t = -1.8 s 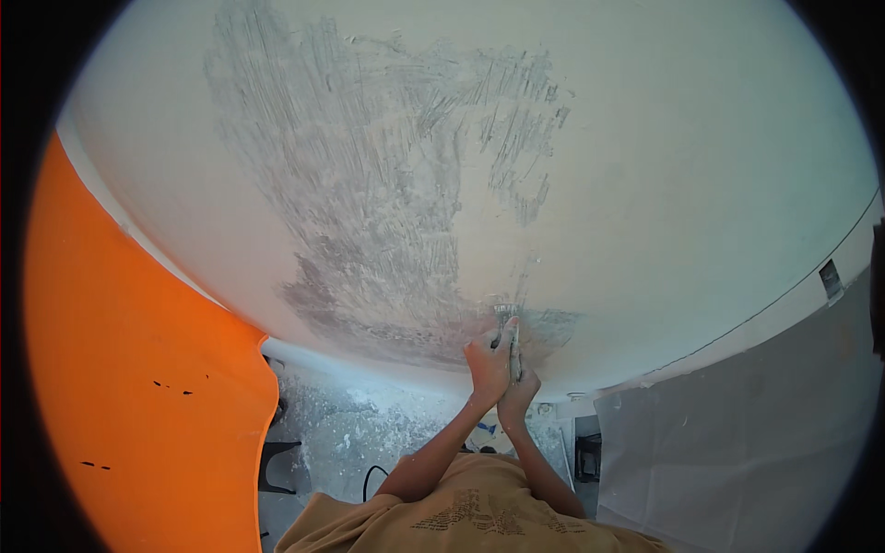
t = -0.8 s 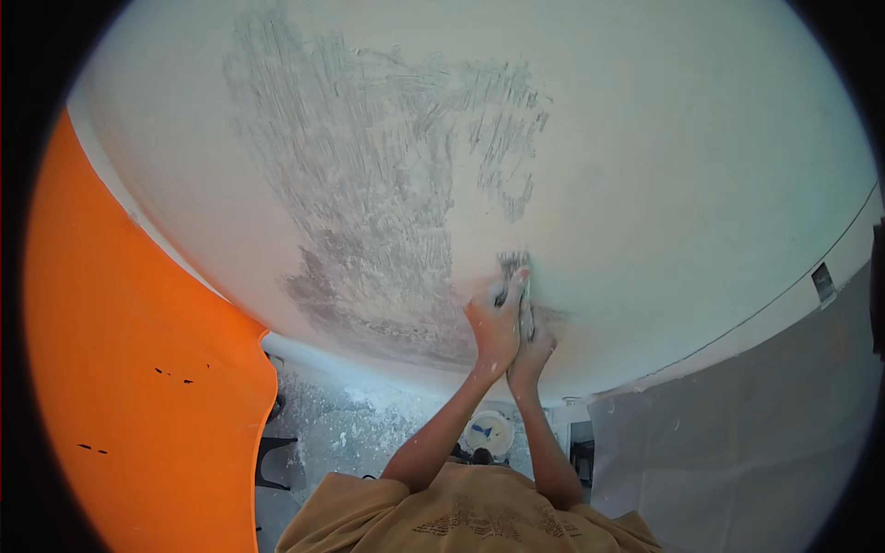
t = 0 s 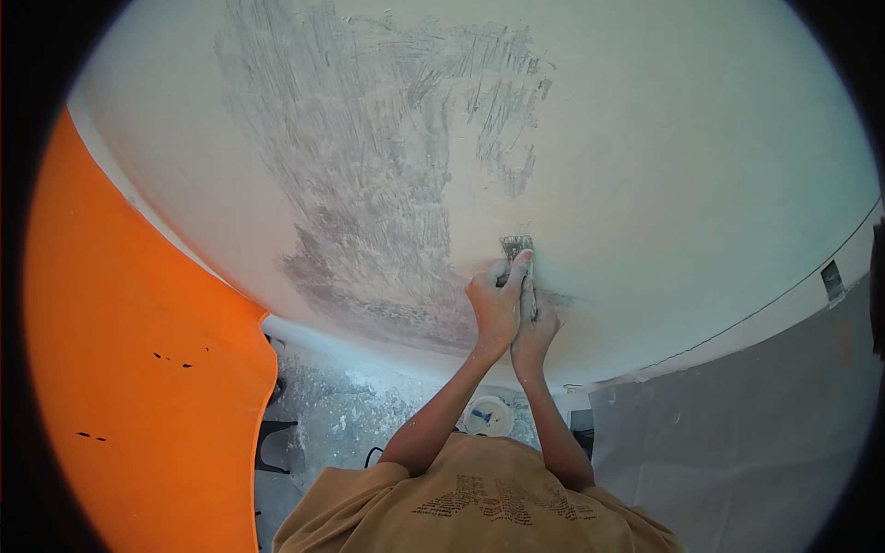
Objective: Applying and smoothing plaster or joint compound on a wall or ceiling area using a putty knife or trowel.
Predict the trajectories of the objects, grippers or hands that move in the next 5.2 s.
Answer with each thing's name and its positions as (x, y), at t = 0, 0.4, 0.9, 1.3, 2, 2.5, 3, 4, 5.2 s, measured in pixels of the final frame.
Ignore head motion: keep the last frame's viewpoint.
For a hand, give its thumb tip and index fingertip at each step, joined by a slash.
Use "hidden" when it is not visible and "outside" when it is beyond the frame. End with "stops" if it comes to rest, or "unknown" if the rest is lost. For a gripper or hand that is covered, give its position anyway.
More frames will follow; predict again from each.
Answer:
metal putty knife: (526, 276) (513, 312) (507, 318) (509, 291) (501, 303) (506, 297) (505, 282) (503, 301) (504, 314)
left hand: (518, 262)/(514, 295) (506, 297)/(503, 328) (500, 304)/(499, 335) (509, 268)/(507, 304) (499, 284)/(495, 316) (499, 283)/(496, 314) (501, 261)/(496, 293) (499, 288)/(492, 320) (500, 297)/(495, 322)
right hand: (522, 293)/(514, 298) (512, 327)/(508, 335) (508, 332)/(503, 337) (512, 302)/(505, 311) (503, 315)/(496, 325) (503, 312)/(496, 323) (504, 295)/(493, 306) (505, 316)/(495, 326) (503, 329)/(498, 338)

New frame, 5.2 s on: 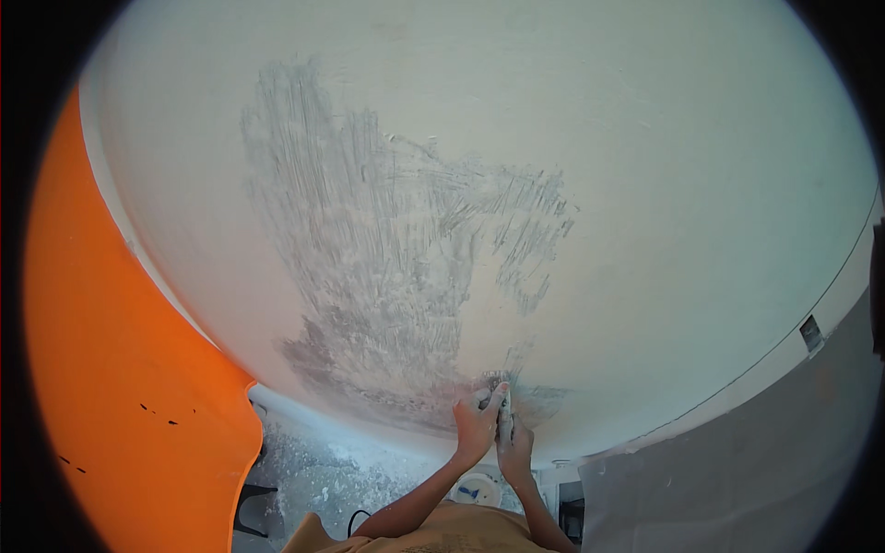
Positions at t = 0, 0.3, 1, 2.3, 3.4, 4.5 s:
metal putty knife: (503, 402) (506, 397) (498, 407) (492, 355) (468, 410) (483, 380)
left hand: (500, 387)/(495, 409) (502, 382)/(500, 404) (496, 386)/(497, 398) (487, 339)/(470, 368) (465, 398)/(461, 412) (476, 370)/(466, 393)
right hand: (502, 416)/(497, 424) (512, 416)/(510, 430) (504, 430)/(496, 439) (490, 383)/(479, 391) (469, 424)/(464, 428) (483, 400)/(475, 406)

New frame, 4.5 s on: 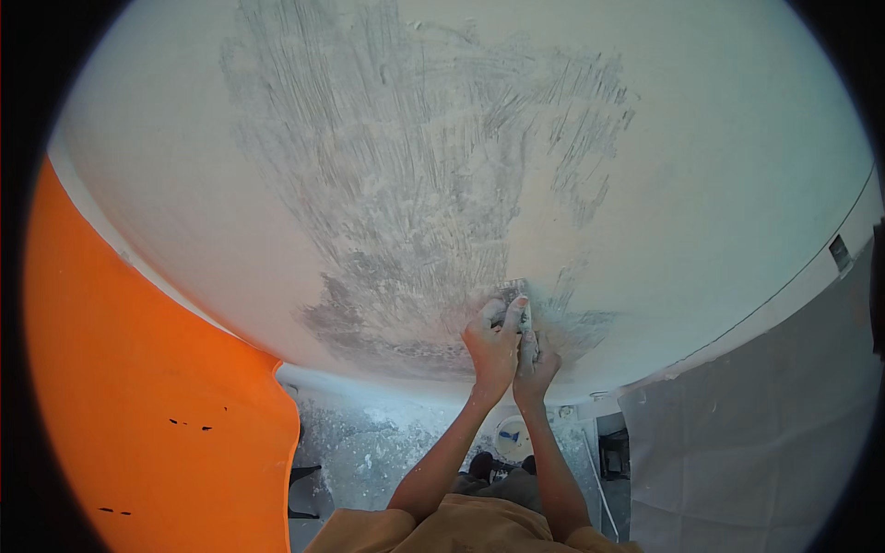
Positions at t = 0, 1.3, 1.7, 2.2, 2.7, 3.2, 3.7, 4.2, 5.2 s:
metal putty knife: (524, 318) (509, 353) (516, 358) (516, 347) (526, 326) (519, 344) (517, 341) (524, 338) (532, 297)
left hand: (517, 308)/(509, 335) (506, 338)/(500, 357) (512, 338)/(507, 355) (511, 331)/(506, 351) (518, 312)/(513, 333) (515, 320)/(514, 340) (512, 323)/(507, 344) (521, 318)/(517, 341) (523, 277)/(518, 301)
right hand: (526, 340)/(518, 348) (512, 364)/(504, 375) (518, 362)/(508, 379) (520, 355)/(507, 375) (526, 339)/(513, 358) (527, 344)/(515, 369) (517, 351)/(504, 373) (535, 347)/(528, 370) (537, 303)/(523, 325)

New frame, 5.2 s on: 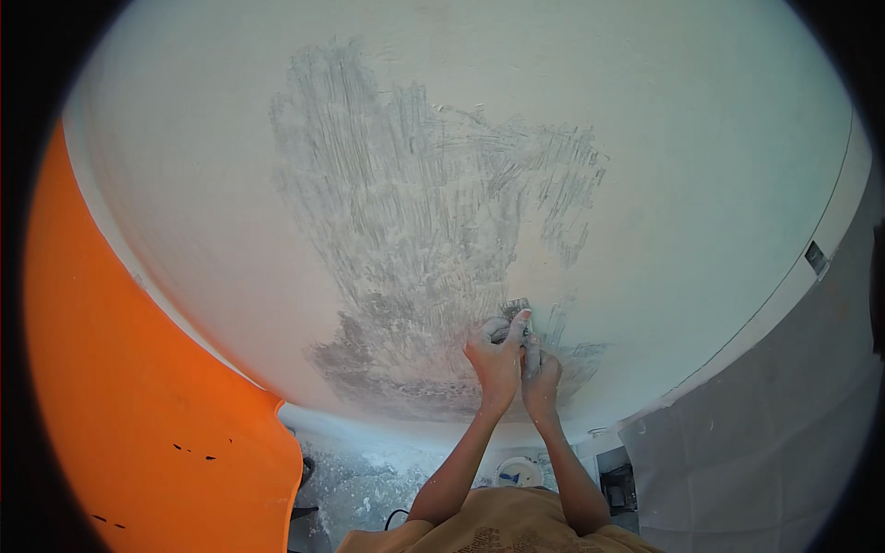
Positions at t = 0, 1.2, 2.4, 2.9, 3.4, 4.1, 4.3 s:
metal putty knife: (527, 335) (534, 297) (552, 261) (562, 246) (585, 224) (593, 240) (595, 235)
left hand: (519, 316)/(514, 338) (531, 284)/(522, 309) (547, 222)/(527, 259) (558, 207)/(545, 240) (580, 195)/(568, 223) (588, 201)/(575, 230) (592, 200)/(580, 230)
right hand: (531, 339)/(520, 361) (543, 331)/(534, 337) (558, 284)/(547, 294) (571, 268)/(556, 277) (596, 260)/(581, 288) (602, 257)/(585, 273) (604, 258)/(588, 271)

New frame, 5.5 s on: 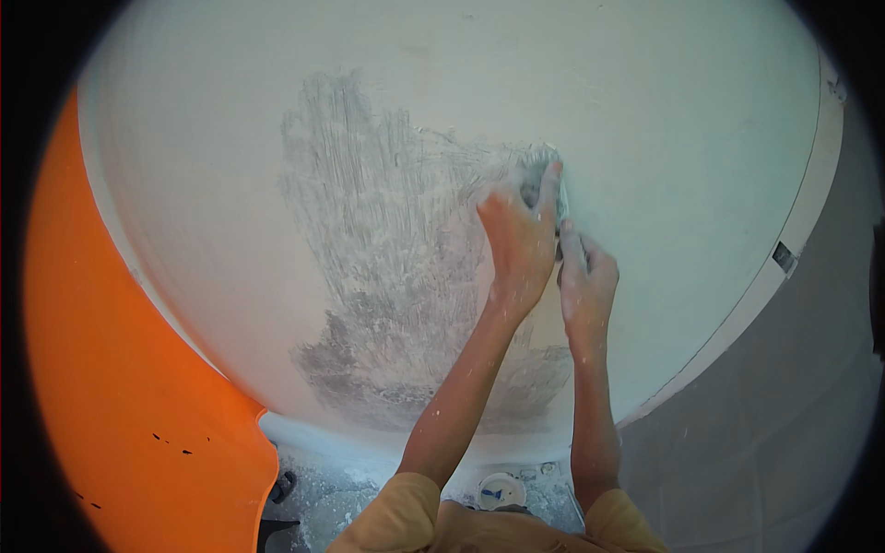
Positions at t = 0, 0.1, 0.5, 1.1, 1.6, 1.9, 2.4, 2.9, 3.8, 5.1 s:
metal putty knife: (559, 202) (558, 213) (555, 226) (547, 229) (543, 234) (547, 219) (543, 240) (526, 253) (510, 289) (513, 263)
left hand: (552, 182)/(539, 209) (552, 184)/(540, 210) (551, 200)/(539, 234) (541, 204)/(526, 238) (536, 205)/(519, 232) (537, 198)/(526, 225) (534, 200)/(517, 233) (518, 225)/(510, 255) (500, 265)/(499, 283) (503, 256)/(498, 278)
right hand: (568, 232)/(558, 259) (564, 245)/(553, 259) (561, 246)/(551, 272) (556, 257)/(544, 285) (549, 253)/(539, 282) (556, 247)/(546, 279) (552, 257)/(539, 288) (535, 284)/(527, 310) (520, 300)/(508, 319) (524, 294)/(513, 319)

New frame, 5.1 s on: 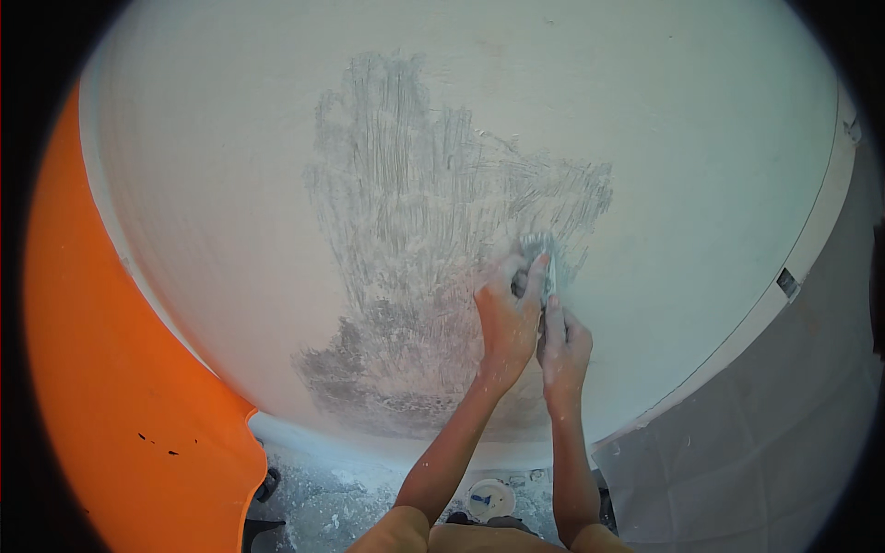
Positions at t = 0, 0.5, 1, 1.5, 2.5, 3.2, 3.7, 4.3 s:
metal putty knife: (548, 281) (544, 316) (551, 289) (548, 314) (544, 315) (543, 299) (548, 306) (552, 279)
left hand: (540, 273)/(532, 295) (539, 286)/(532, 304) (542, 281)/(531, 301) (544, 287)/(537, 309) (538, 283)/(528, 315) (536, 280)/(526, 313) (539, 265)/(526, 300) (543, 251)/(534, 281)
right hand: (556, 313)/(540, 336) (554, 325)/(538, 351) (554, 314)/(537, 340) (559, 328)/(545, 358) (555, 324)/(544, 355) (553, 320)/(541, 350) (558, 312)/(540, 343) (561, 296)/(542, 323)

